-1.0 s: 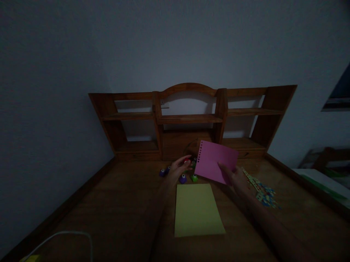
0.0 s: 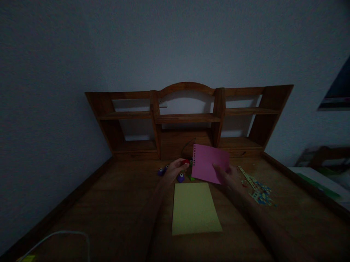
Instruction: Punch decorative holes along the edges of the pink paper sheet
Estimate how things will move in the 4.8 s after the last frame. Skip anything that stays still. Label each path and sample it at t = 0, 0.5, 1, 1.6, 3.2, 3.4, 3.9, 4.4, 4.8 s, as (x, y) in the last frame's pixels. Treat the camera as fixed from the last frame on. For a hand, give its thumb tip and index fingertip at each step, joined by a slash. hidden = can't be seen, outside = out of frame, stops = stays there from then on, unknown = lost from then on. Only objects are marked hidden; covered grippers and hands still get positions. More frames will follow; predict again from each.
red craft punch: (185, 164) (188, 165) (188, 166) (190, 168) stops
left hand: (188, 165)/(188, 162) (190, 167)/(189, 162) (190, 166)/(192, 163) (192, 169)/(194, 166) (196, 172)/(196, 167) stops

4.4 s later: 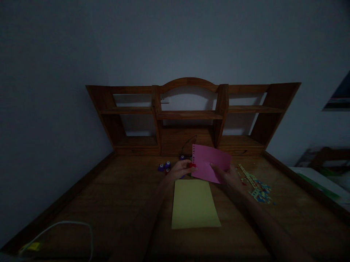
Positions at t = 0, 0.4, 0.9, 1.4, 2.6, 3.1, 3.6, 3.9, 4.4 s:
red craft punch: (192, 166) (191, 166) (191, 165) (190, 165) (191, 165) (179, 155) (181, 157) (185, 159) (189, 161)
left hand: (197, 170)/(196, 165) (196, 170)/(196, 165) (196, 169)/(195, 165) (195, 169)/(194, 165) (195, 167)/(194, 164) (179, 152)/(179, 152) (182, 154)/(182, 154) (187, 158)/(186, 155) (190, 161)/(192, 159)

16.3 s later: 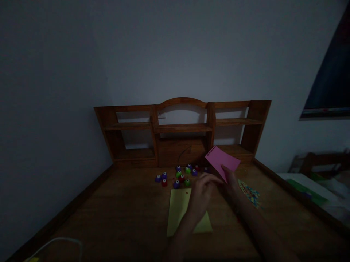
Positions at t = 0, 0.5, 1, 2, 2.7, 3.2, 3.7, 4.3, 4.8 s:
pink paper sheet: (222, 162) (225, 162) (224, 161) (211, 166) (205, 169) (204, 167) stops
purple craft punch: (206, 171) (206, 171) (207, 170) (176, 169) (174, 166) (175, 164) (176, 166) (178, 168) (178, 168)
left hand: (214, 186)/(225, 187) (204, 175)/(206, 168) (204, 173)/(208, 169) (178, 163)/(180, 170) (174, 163)/(180, 166) (183, 167)/(182, 165) (179, 165)/(180, 163) (181, 168)/(182, 168) (182, 169)/(184, 167)
right hand: (221, 164)/(220, 161) (222, 163)/(220, 160) (222, 163)/(221, 161) (214, 167)/(213, 167) (208, 169)/(208, 171) (205, 167)/(208, 170) (203, 170)/(204, 173) unknown

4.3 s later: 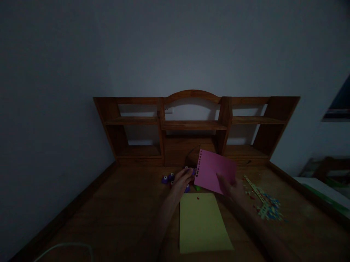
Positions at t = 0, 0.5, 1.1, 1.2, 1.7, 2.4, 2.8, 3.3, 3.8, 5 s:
purple craft punch: (192, 172) (193, 172) (193, 173) (194, 173) (194, 175) (197, 179) stops
left hand: (193, 171)/(193, 170) (195, 172)/(196, 170) (195, 173)/(195, 170) (195, 173)/(196, 170) (198, 176)/(199, 174) (202, 183)/(202, 177) stops

